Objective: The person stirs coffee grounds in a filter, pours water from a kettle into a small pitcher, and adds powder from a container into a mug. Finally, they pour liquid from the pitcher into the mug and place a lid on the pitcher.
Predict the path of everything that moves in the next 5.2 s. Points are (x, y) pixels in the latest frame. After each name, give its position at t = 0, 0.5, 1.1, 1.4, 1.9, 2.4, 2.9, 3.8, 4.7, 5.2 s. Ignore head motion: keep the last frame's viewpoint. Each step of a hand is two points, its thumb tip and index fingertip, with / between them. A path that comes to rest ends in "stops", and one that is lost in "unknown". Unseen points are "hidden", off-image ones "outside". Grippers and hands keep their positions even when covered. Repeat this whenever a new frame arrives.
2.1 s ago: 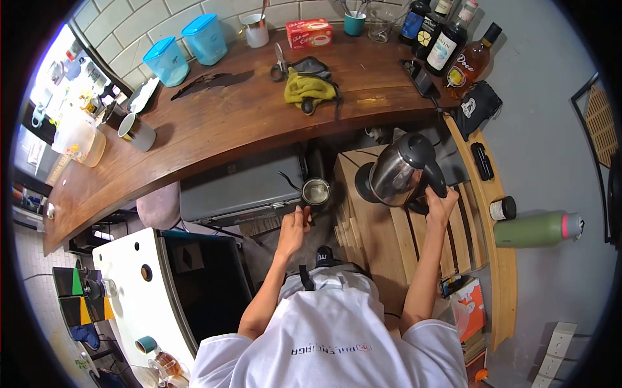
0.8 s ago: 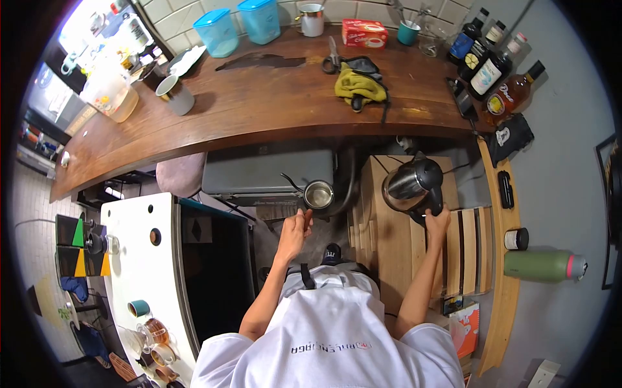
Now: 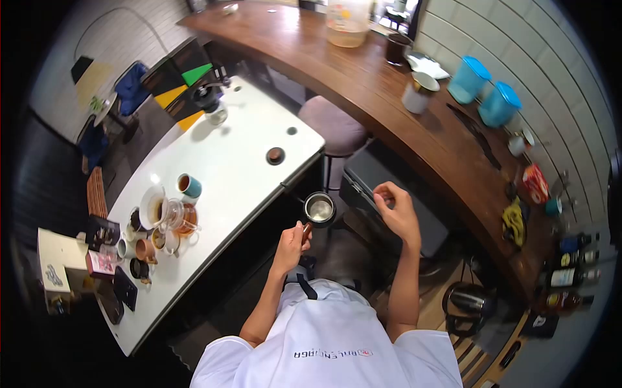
black gooseneck pitcher: (319, 209) (244, 188) (241, 175) (244, 174) stops
round black lid with wooden knob: (275, 155) (274, 155) (273, 147) (246, 161) (244, 167) stops
translucent blue container: (466, 82) (466, 82) (466, 82) (466, 82) (466, 82) (466, 82) (466, 82) (465, 84) (470, 132) (470, 132)
blue plastic lid: (476, 68) (476, 68) (476, 68) (476, 68) (476, 68) (476, 68) (476, 68) (471, 69) (481, 119) (515, 130)
left hand: (300, 220)/(311, 239) (233, 203)/(248, 217) (232, 188)/(247, 201) (237, 185)/(252, 200) (238, 184)/(253, 197) (226, 193)/(227, 204) (351, 158)/(352, 166) (411, 143)/(411, 137) (474, 162)/(463, 110) (476, 155)/(466, 118)
right hand: (375, 195)/(375, 193) (274, 159)/(275, 148) (268, 151)/(276, 144) (243, 166)/(246, 157) (244, 174)/(247, 164) (279, 142)/(285, 128) (457, 114)/(465, 106) (461, 75)/(480, 65) (470, 124)/(492, 112) (519, 125)/(515, 130)

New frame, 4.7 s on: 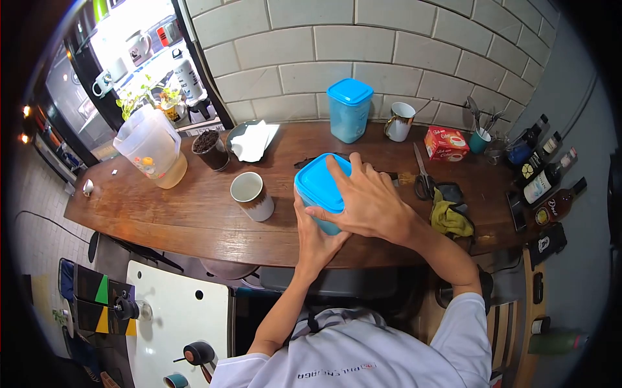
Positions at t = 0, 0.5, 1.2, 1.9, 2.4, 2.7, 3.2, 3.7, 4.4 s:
translucent blue container: (326, 202) (329, 194) (310, 174) (306, 169) (302, 135) (299, 126) stops
blue plastic lid: (325, 182) (380, 133) (351, 149) (345, 154) (371, 152) (365, 154) stops
blue plastic lid: (350, 91) (350, 91) (350, 91) (350, 91) (350, 91) (350, 91) (344, 92) (371, 91) (368, 149)
left hand: (356, 225)/(302, 183) (352, 217)/(312, 188) (333, 197)/(288, 166) (327, 193)/(286, 160) (325, 151)/(284, 127) (317, 142)/(279, 119) (316, 143)/(281, 120) (318, 140)/(283, 119) (315, 138)/(280, 120)
right hand: (312, 213)/(333, 157) (381, 124)/(381, 130) (351, 155)/(351, 151) (350, 156)/(355, 146) (384, 158)/(391, 144) (372, 141)/(384, 117) (339, 104)/(350, 80) (385, 78)/(367, 91) (388, 138)/(371, 157)

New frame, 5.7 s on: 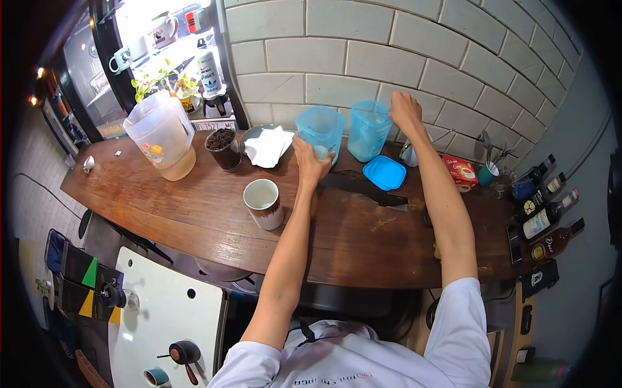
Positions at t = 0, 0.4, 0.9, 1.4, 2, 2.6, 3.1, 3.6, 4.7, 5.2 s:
metal spoon: hidden (373, 119) (379, 113) (383, 85) (332, 128) (343, 135) (350, 125) (355, 113) (283, 159) (270, 182)
left hand: (333, 154)/(300, 129) (333, 154)/(299, 129) (333, 154)/(300, 129) (333, 154)/(299, 129) (338, 160)/(310, 130) (338, 161)/(309, 130) (338, 161)/(306, 130) (331, 154)/(290, 130) (270, 233)/(229, 212) (273, 227)/(236, 206)
right hand: (395, 110)/(395, 104) (379, 118)/(385, 118) (388, 100)/(388, 99) (422, 79)/(415, 80) (330, 118)/(328, 115) (354, 120)/(351, 126) (381, 112)/(374, 117) (394, 105)/(387, 108) (323, 122)/(315, 129) (289, 173)/(279, 168)

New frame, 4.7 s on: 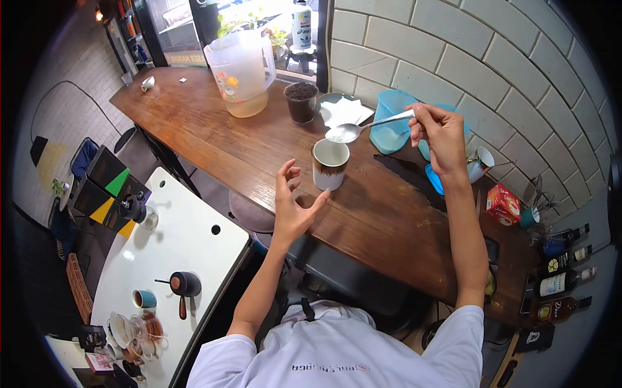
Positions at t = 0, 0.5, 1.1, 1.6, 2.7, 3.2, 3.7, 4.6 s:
blue plastic lid: (434, 178) (434, 178) (434, 178) (434, 178) (447, 174) (437, 168) hidden hidden
metal spoon: (369, 125) (353, 141) (473, 103) (454, 131) hidden hidden hidden hidden
left hand: (327, 192)/(294, 159) (331, 188)/(301, 156) (336, 188)/(311, 155) (337, 184)/(314, 152) (338, 178)/(312, 150) (339, 178)/(313, 151) (340, 177)/(315, 148) (317, 221)/(287, 189)
right hand: (417, 105)/(407, 110) (374, 139)/(366, 131) (506, 111)/(498, 108) (470, 124)/(469, 122) (433, 187)/(460, 164) (445, 182)/(450, 174) (446, 178)/(451, 173) (440, 216)/(440, 212)

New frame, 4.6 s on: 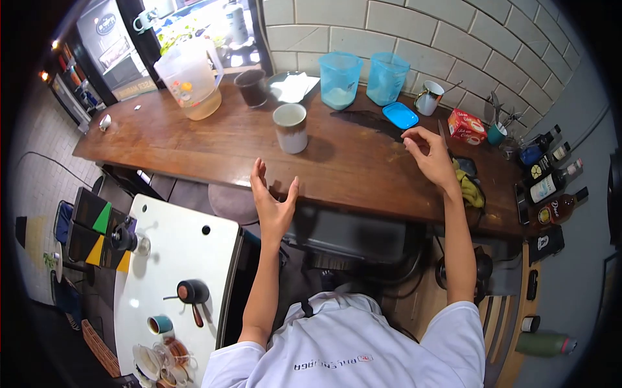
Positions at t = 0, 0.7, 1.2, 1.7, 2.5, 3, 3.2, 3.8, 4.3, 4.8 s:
blue plastic lid: hidden hidden hidden hidden (331, 255) (410, 110) (398, 110) (402, 114) stops
white and brown mug: (291, 128) (291, 128) (291, 128) (291, 128) (291, 128) (291, 128) (291, 128) (290, 127) (291, 125) (229, 185)
left hand: (294, 181)/(259, 159) (288, 274)/(263, 248) (288, 255)/(267, 228) (311, 203)/(298, 177) (303, 177)/(290, 157) (301, 170)/(288, 153) (299, 165)/(285, 149) (305, 141)/(277, 120) (308, 137)/(292, 121) (260, 185)/(232, 162)
right hand: (404, 142)/(403, 139) (368, 246)/(366, 251) (364, 210)/(372, 203) (364, 200)/(366, 194) (343, 260)/(342, 257) (412, 125)/(416, 126) (404, 121)/(402, 113) (383, 134)/(387, 127) (389, 162)/(387, 151) (305, 179)/(302, 172)

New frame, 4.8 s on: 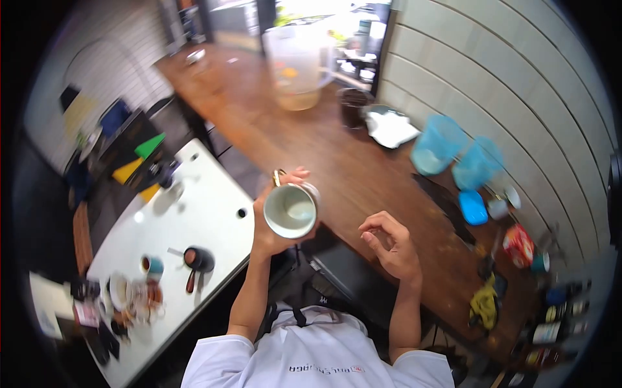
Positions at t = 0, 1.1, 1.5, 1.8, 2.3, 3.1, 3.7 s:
black gooseneck pitcher: (199, 260) (199, 260) (199, 260) (199, 260) (210, 252) (208, 250) (180, 243)
round black lid with wooden knob: (191, 257) (191, 257) (191, 257) (191, 257) (199, 250) (197, 247) (165, 244)
white and brown mug: (292, 209) (162, 290) (166, 285) (168, 286) (172, 282) (175, 278) (179, 280)
left hand: (320, 222)/(305, 187) (178, 291)/(163, 279) (180, 286)/(166, 276) (183, 287)/(170, 276) (187, 284)/(173, 274) (190, 279)/(176, 270) (195, 283)/(174, 270)
right hand: (363, 235)/(363, 228) (207, 280)/(217, 285) (197, 287)/(203, 294) (196, 282)/(196, 288) (216, 269)/(221, 264) (223, 266)/(201, 238) (198, 257)/(165, 243)

